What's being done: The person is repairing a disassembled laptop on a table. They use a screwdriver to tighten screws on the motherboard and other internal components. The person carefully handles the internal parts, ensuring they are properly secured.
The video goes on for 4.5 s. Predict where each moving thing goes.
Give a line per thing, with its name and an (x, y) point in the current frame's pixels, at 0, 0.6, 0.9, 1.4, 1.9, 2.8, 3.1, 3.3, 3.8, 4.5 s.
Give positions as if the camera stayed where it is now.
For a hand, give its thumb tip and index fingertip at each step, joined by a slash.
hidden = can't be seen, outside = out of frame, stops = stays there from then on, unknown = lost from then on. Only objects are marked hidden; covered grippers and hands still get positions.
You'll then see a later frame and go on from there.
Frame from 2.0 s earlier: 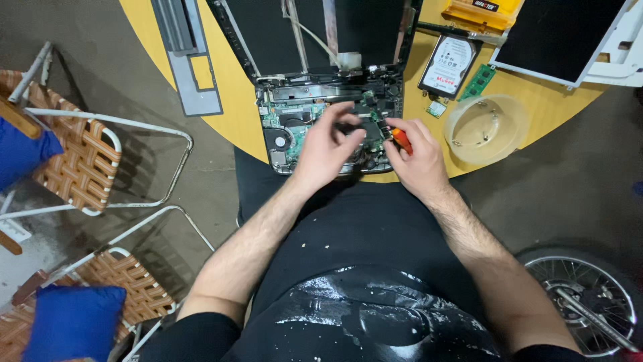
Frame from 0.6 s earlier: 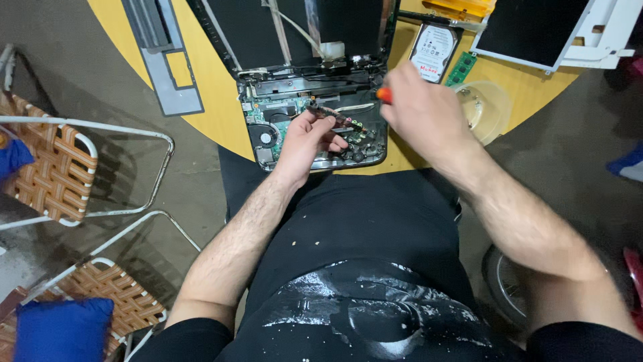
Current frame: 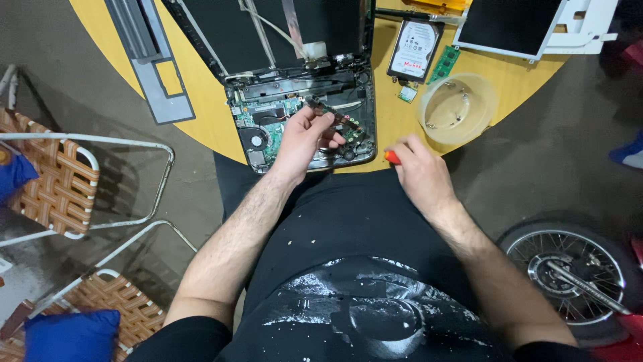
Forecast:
orange-handled screwdriver: (393, 157) (408, 157) (404, 156) (395, 147) (390, 149) (395, 143) (396, 144) (397, 144) (407, 164) (401, 145)
right hand: (395, 157)/(391, 152) (402, 157)/(403, 152) (398, 156)/(397, 149) (394, 146)/(391, 140) (391, 148)/(388, 142) (399, 136)/(394, 132) (400, 136)/(396, 134) (400, 136)/(394, 135) (395, 163)/(398, 160) (401, 138)/(399, 137)

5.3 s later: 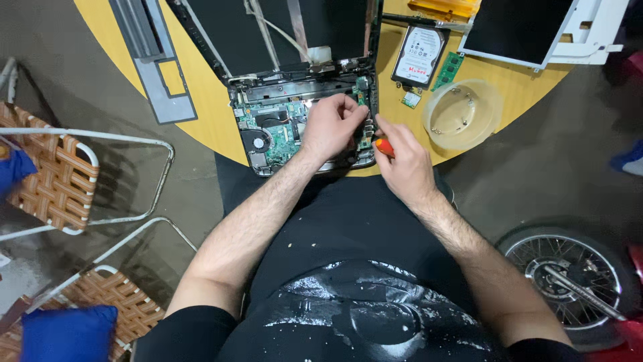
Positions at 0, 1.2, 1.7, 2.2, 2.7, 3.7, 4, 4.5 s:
left hand: (367, 109)/(358, 116) (365, 102)/(362, 111) (356, 104)/(350, 107) (349, 89)/(349, 94) (346, 86)/(350, 91) (366, 113)/(362, 120) stops
right hand: (376, 145)/(376, 121) (371, 151)/(369, 129) (369, 150)/(365, 128) (370, 151)/(366, 127) (369, 153)/(367, 129) (374, 156)/(371, 134) (373, 156)/(371, 144) (372, 156)/(372, 145)

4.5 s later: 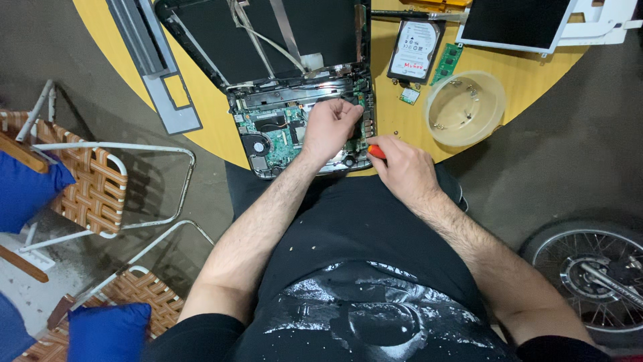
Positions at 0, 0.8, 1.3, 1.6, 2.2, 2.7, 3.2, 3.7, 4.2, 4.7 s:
left hand: (361, 111)/(360, 122) (362, 107)/(359, 119) (363, 108)/(360, 120) (362, 105)/(360, 119) (362, 119)/(356, 104) (365, 118)/(357, 98) (365, 112)/(358, 103) (359, 111)/(358, 105) (364, 114)/(357, 103) (365, 122)/(357, 99)
right hand: (372, 155)/(370, 144) (372, 155)/(370, 143) (373, 156)/(379, 117) (372, 157)/(378, 132) stops

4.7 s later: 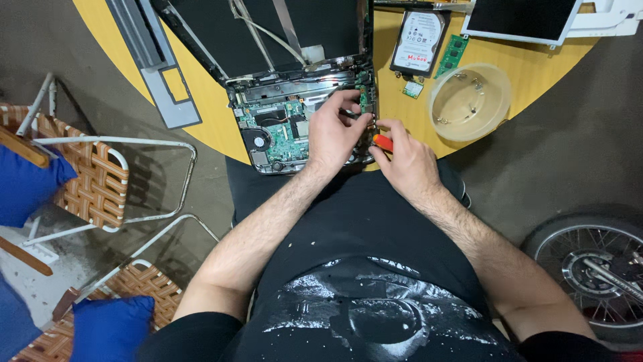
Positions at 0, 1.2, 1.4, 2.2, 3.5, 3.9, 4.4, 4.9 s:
left hand: (367, 117)/(359, 93) (358, 106)/(360, 94) (359, 107)/(357, 96) (372, 119)/(355, 101) (369, 117)/(363, 98) (372, 121)/(366, 101) (371, 121)/(365, 98) (354, 101)/(342, 79)
right hand: (373, 150)/(380, 124) (374, 152)/(380, 127) (375, 151)/(380, 127) (377, 152)/(381, 130) (378, 151)/(381, 128) (381, 152)/(382, 129) (374, 154)/(377, 116) (362, 152)/(361, 132)

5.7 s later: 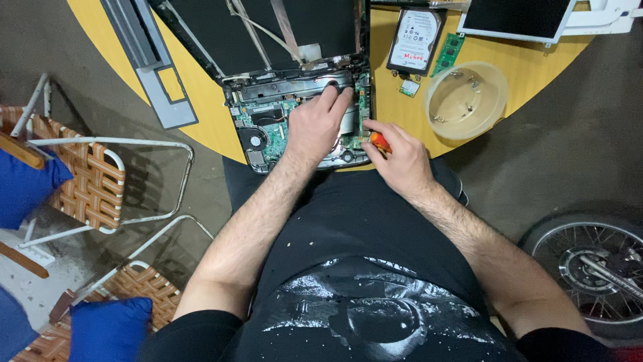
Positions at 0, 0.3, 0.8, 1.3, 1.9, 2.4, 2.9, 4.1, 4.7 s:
orange-handled screwdriver: (380, 141) (381, 136) (374, 135) (377, 136) (378, 136) (380, 135) (388, 134) stops
left hand: (343, 97)/(348, 92) (348, 110)/(349, 94) (355, 116)/(350, 92) (366, 101)/(358, 109) (364, 101)/(355, 109) (364, 98)/(357, 111) (355, 148)/(357, 117) (343, 153)/(344, 114) (330, 141)/(335, 118)
right hand: (367, 144)/(364, 124) (367, 141)/(367, 114) (365, 146)/(363, 115) (371, 145)/(368, 118) (370, 144)/(368, 118) (369, 144)/(369, 113) (370, 146)/(376, 116) (375, 144)/(374, 117) (374, 146)/(374, 112)

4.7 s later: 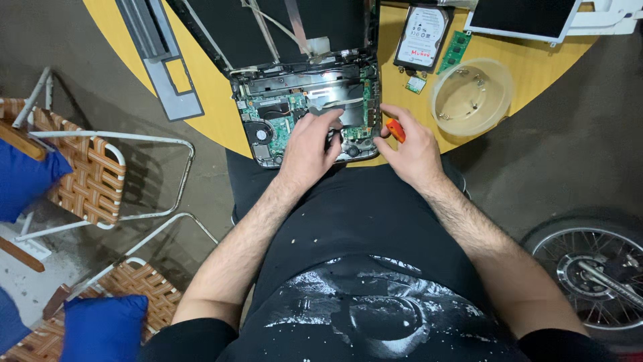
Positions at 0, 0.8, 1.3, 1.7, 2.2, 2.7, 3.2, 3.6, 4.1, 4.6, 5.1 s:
orange-handled screwdriver: (396, 130) (374, 155) (368, 156) (370, 151) (379, 144) (372, 151) (375, 156) (376, 156) (371, 156) (375, 157) (386, 145)
left hand: (336, 136)/(342, 112) (345, 140)/(347, 129) (345, 139)/(347, 129) (344, 139)/(346, 129) (345, 139)/(348, 125) (344, 140)/(346, 128) (340, 133)/(338, 130) (348, 139)/(349, 126) (346, 140)/(348, 117) (348, 141)/(356, 125) (363, 123)/(362, 95)
right hand: (380, 142)/(381, 108) (369, 156)/(367, 145) (368, 157)/(362, 145) (370, 155)/(364, 145) (371, 150)/(372, 138) (370, 149)/(369, 144) (372, 154)/(370, 152) (373, 153)/(371, 152) (371, 155)/(371, 152) (375, 155)/(372, 152) (373, 150)/(378, 142)

